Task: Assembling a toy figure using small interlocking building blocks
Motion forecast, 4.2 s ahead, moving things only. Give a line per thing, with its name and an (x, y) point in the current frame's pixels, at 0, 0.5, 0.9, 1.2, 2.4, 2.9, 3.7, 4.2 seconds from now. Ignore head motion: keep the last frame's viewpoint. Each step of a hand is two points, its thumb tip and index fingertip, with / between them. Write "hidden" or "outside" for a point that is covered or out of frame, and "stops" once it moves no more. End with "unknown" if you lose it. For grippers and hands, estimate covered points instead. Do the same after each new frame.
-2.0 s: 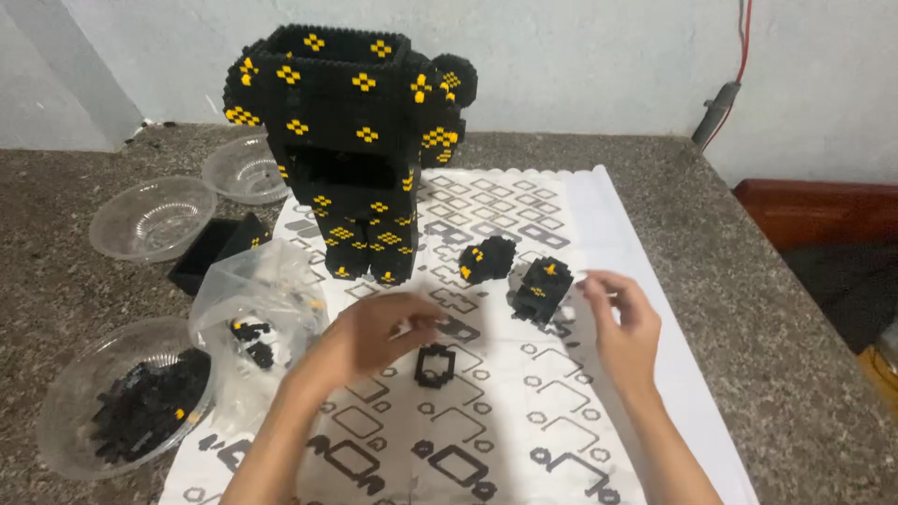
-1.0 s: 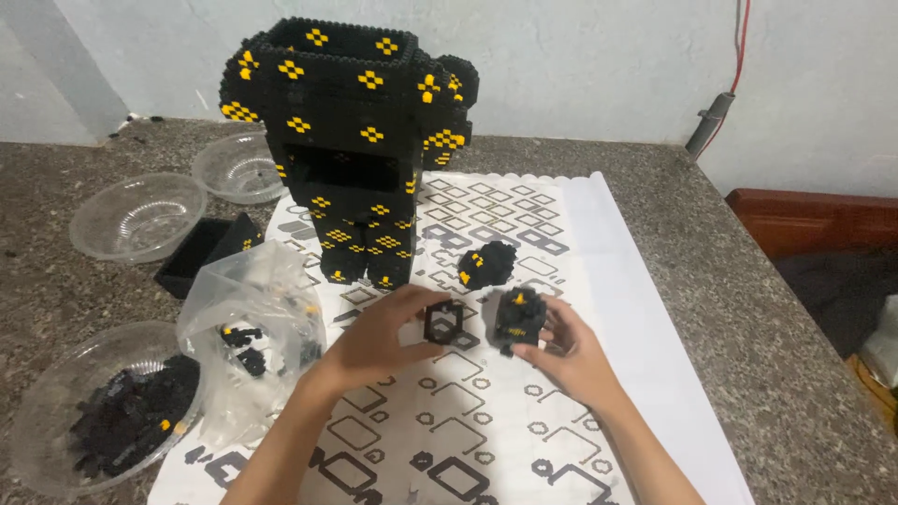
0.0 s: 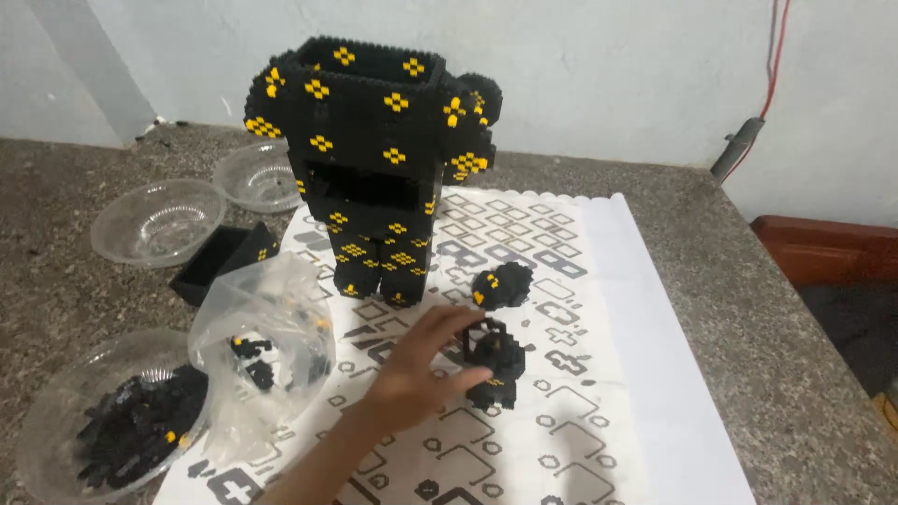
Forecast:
small black brick ring: (484, 342) (485, 341) (497, 355) (497, 357) (503, 377) (502, 377) (490, 368) (496, 362)
left hand: (487, 371)/(483, 315) (486, 369)/(485, 315) (493, 382)/(497, 325) (493, 384)/(496, 326) (504, 410)/(510, 351) (506, 409)/(507, 350) (501, 406)/(503, 343) (498, 386)/(499, 357)
right hand: (598, 484)/(599, 413) outside/(644, 433) (486, 405)/(501, 341) (486, 408)/(497, 360) (502, 398)/(507, 350) (498, 399)/(506, 350) (492, 401)/(503, 353) (491, 407)/(501, 360)

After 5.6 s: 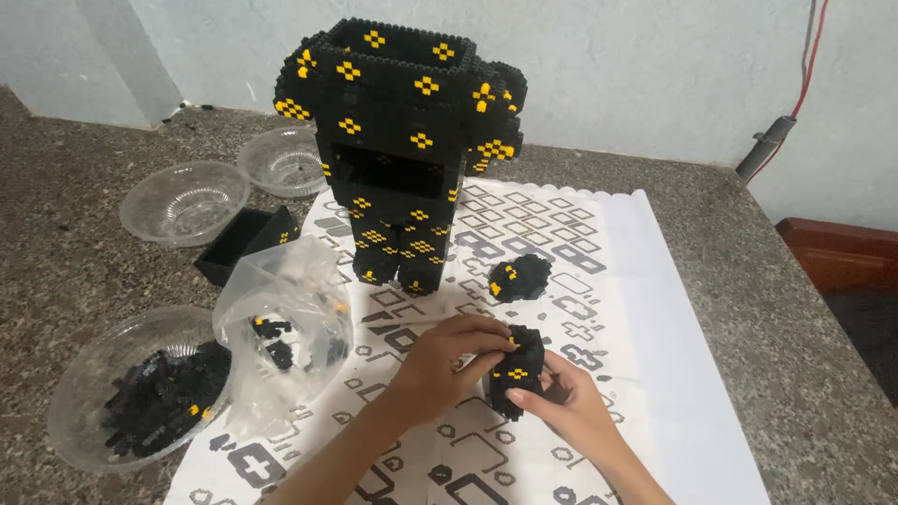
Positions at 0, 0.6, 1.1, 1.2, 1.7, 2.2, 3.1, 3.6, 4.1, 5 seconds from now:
small black brick ring: (516, 338) (512, 346) (509, 345) (509, 346) (501, 344) (501, 338) (507, 347) (498, 342) stops
black and yellow brick tube section: (518, 373) (522, 364) (533, 363) (531, 360) (526, 361) (525, 361) (523, 373) stops
left hand: (499, 353)/(511, 347) (505, 377)/(504, 365) (505, 371)/(507, 352) (504, 367)/(514, 325) (492, 364)/(511, 323) (492, 356)/(509, 318) (499, 377)/(511, 334) (497, 370)/(500, 334) (499, 354)/(499, 331) (501, 364)/(508, 327)
right hand: (510, 388)/(507, 363) (506, 392)/(511, 349) (511, 384)/(529, 335) (513, 380)/(529, 332) (511, 381)/(527, 333) (510, 387)/(521, 336) (506, 396)/(513, 349) (508, 395)/(506, 357) (507, 390)/(503, 362) (508, 391)/(511, 355)

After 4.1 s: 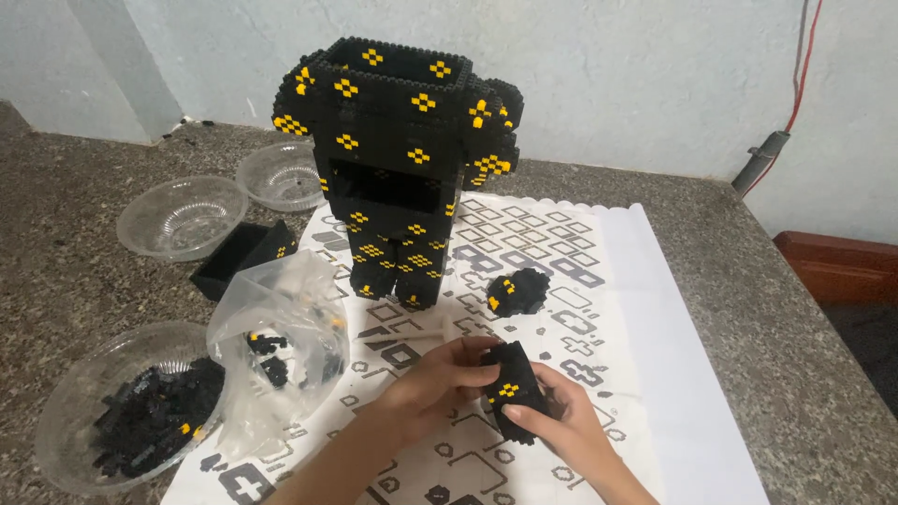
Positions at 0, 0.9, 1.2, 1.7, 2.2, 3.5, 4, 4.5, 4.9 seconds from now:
small black brick ring: (495, 356) (502, 356) (503, 343) (503, 346) (507, 348) (509, 353) (509, 356) (506, 335) (508, 344)
black and yellow brick tube section: (515, 391) (520, 390) (520, 377) (519, 380) (522, 378) (534, 382) (533, 385) (530, 381) (530, 375)
left hand: (498, 370)/(498, 346) (501, 381)/(508, 343) (495, 361)/(506, 331) (492, 351)/(501, 337) (502, 372)/(512, 344) (500, 383)/(512, 367) (499, 387)/(509, 375) (502, 374)/(507, 355) (518, 385)/(520, 386)
right hand: (506, 407)/(503, 378) (507, 409)/(511, 371) (509, 394)/(510, 360) (512, 391)/(505, 372) (515, 387)/(509, 373) (516, 402)/(519, 366) (516, 406)/(517, 366) (515, 403)/(521, 360) (506, 402)/(523, 352)

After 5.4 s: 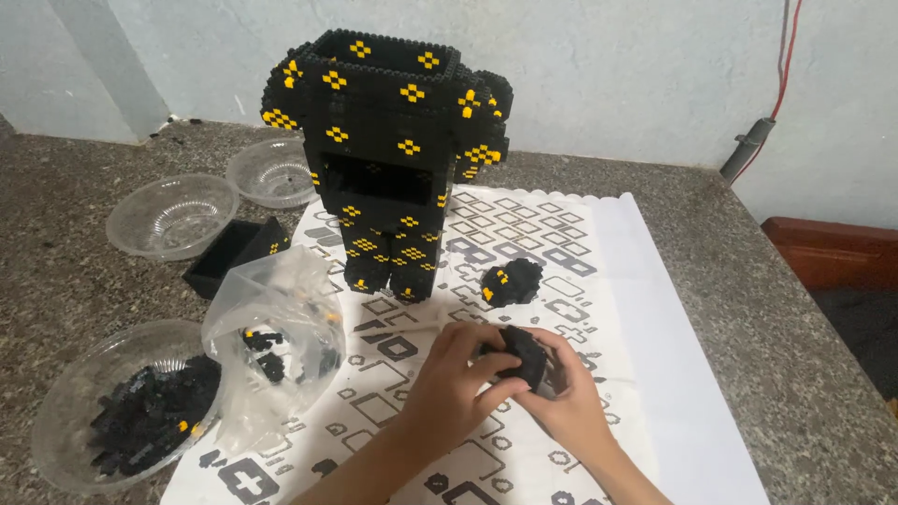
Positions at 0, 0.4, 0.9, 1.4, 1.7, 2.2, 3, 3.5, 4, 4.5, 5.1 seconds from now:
small black brick ring: (500, 345) (504, 346) (437, 308) (476, 333) (485, 334) (491, 335) (485, 357) (503, 344) (507, 347) (502, 337) (499, 334)
black and yellow brick tube section: (525, 361) (523, 357) (567, 326) (592, 310) (582, 317) (580, 321) (574, 325) (569, 326) (563, 331) stops
left hand: (528, 378)/(514, 359) (510, 378)/(511, 339) (464, 321)/(432, 293) (474, 329)/(469, 313) (475, 331)/(471, 307) (474, 347)/(480, 309) (485, 346)/(483, 339) (488, 351)/(490, 320) (491, 350)/(491, 328) (491, 350)/(482, 329) (488, 345)/(484, 313)
right hand: (513, 384)/(522, 335) (504, 390)/(515, 339) (556, 341)/(568, 307) (572, 327)/(590, 293) (561, 335)/(579, 294) (561, 344)/(576, 299) (563, 342)/(568, 305) (558, 345)/(563, 305) (553, 352)/(555, 314) (545, 361)/(545, 322) (553, 369)/(554, 317)

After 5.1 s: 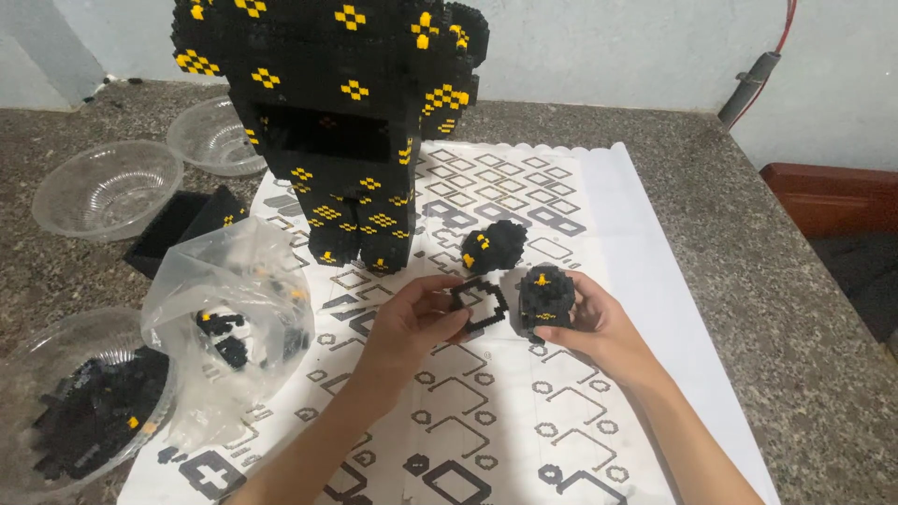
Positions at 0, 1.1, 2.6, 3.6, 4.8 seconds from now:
small black brick ring: (478, 304) (483, 323) (477, 327) (476, 329) (487, 313)
black and yellow brick tube section: (544, 302) (513, 332) (510, 342) (509, 350) (497, 348)
left hand: (466, 317)/(462, 282) (475, 328)/(487, 296) (471, 331)/(481, 298) (468, 330)/(475, 309) (474, 316)/(486, 299)
right hand: (539, 338)/(540, 282) (506, 360)/(506, 305) (493, 369)/(501, 314) (488, 376)/(498, 322) (487, 372)/(499, 296)

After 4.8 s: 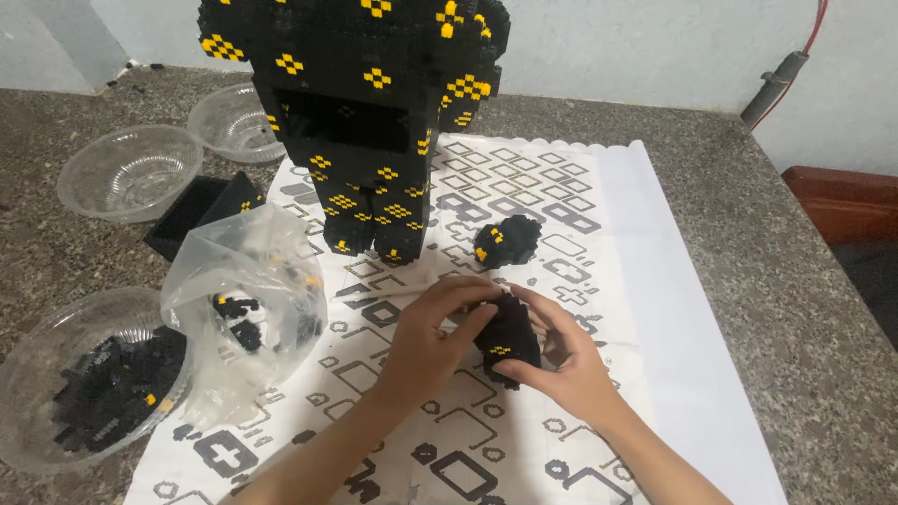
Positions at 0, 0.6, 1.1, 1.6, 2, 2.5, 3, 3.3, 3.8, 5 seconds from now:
small black brick ring: (501, 306) (502, 314) (506, 311) (510, 313) (517, 312) (533, 295) (548, 278) (548, 275) (548, 276) (545, 266)
black and yellow brick tube section: (509, 341) (512, 339) (515, 341) (522, 343) (527, 336) (542, 316) (552, 301) (553, 299) (554, 296) (548, 290)
left hand: (488, 308)/(501, 292) (502, 336)/(508, 296) (489, 323)/(506, 291) (493, 326)/(506, 293) (493, 333)/(511, 310) (505, 339)/(518, 289) (504, 326)/(516, 279) (536, 290)/(531, 266) (534, 295)/(542, 268) (535, 301)/(536, 279)
right hand: (499, 365)/(513, 290) (509, 368)/(523, 322) (512, 368)/(525, 320) (520, 364)/(532, 322) (525, 361)/(539, 326) (526, 353)/(544, 309) (538, 332)/(564, 289) (545, 329)/(568, 288) (545, 322)/(559, 286) (547, 323)/(560, 246)

